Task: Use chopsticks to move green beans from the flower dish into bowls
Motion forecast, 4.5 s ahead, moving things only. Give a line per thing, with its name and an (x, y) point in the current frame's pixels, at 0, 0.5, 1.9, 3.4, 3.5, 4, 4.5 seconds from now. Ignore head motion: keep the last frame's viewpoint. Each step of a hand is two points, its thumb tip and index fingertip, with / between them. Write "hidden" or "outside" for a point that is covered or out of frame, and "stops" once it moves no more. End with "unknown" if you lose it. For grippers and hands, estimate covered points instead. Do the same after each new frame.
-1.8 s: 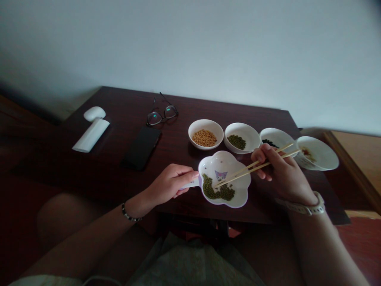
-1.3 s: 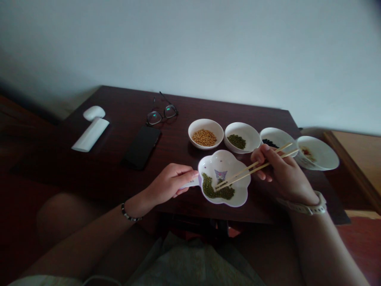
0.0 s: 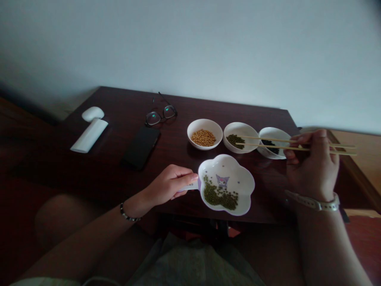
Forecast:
white flower-shaped dish with purple rim and handle: (226, 184) (224, 176) stops
pair of wooden chopsticks: (298, 145) (267, 164) (261, 163) (279, 153) (274, 157) (265, 159) (263, 159)
left hand: (201, 178)/(184, 191) (200, 171)/(185, 186) stops
right hand: (318, 130)/(306, 144) (276, 139)/(273, 158) (267, 141)/(265, 160) (291, 131)/(287, 149) (281, 134)/(278, 152) (273, 138)/(269, 157) (271, 138)/(268, 157)

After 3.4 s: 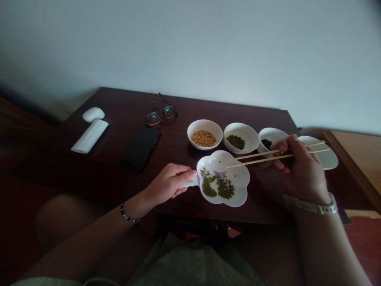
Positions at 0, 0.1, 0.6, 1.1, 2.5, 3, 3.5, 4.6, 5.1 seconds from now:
pair of wooden chopsticks: (278, 155) (272, 159) (264, 161) (262, 161) (262, 163) (277, 155) (284, 151) (260, 162) (259, 163)
right hand: (289, 133)/(285, 151) (280, 136)/(276, 154) (272, 140)/(267, 158) (270, 140)/(267, 159) (269, 140)/(267, 159) (292, 134)/(290, 151) (300, 131)/(292, 149) (268, 141)/(263, 159) (268, 141)/(264, 160)

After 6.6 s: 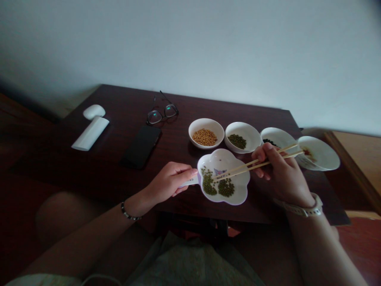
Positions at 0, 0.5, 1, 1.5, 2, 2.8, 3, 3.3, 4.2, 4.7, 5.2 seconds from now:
pair of wooden chopsticks: (257, 164) (294, 148) (263, 163) (257, 164) (268, 161) (298, 150) (297, 150) (293, 151) (262, 163) stops
right hand: (264, 143)/(260, 161) (318, 133)/(306, 148) (273, 141)/(269, 159) (264, 144)/(261, 163) (282, 138)/(279, 158) (317, 134)/(298, 150) (315, 134)/(300, 150) (312, 133)/(309, 147) (269, 143)/(267, 161) stops

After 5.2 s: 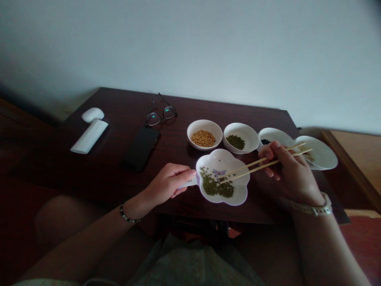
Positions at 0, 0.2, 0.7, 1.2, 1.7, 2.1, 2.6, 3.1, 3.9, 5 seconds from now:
pair of wooden chopsticks: (264, 164) (260, 165) (259, 165) (261, 169) (268, 170) (273, 168) (269, 167) (277, 161) (308, 147) (260, 167)
left hand: (197, 172)/(185, 187) (198, 173)/(184, 189) (198, 173)/(185, 189) (202, 175)/(190, 190) (201, 174)/(189, 189) (153, 148)/(146, 141) (150, 148)/(140, 135) (159, 149)/(155, 143) (193, 186)/(194, 179) (194, 183)/(195, 178)
right hand: (270, 141)/(270, 160) (266, 142)/(265, 161) (264, 143)/(261, 161) (268, 145)/(264, 164) (281, 145)/(270, 163) (287, 143)/(276, 162) (282, 142)/(274, 161) (296, 137)/(287, 156) (332, 128)/(313, 147) (270, 146)/(260, 164)

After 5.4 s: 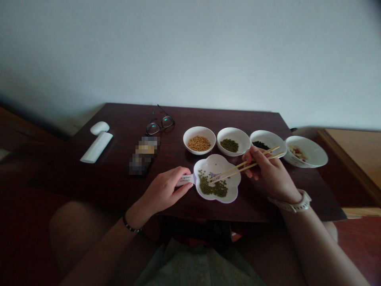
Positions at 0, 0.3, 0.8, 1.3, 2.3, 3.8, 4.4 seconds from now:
pair of wooden chopsticks: (245, 166) (246, 167) (246, 166) (283, 148) (249, 165) (272, 153) (265, 157)
right hand: (251, 147)/(247, 163) (250, 146)/(247, 164) (250, 147)/(246, 164) (301, 129)/(292, 147) (254, 145)/(251, 162) (287, 134)/(280, 151) (273, 138)/(270, 154)

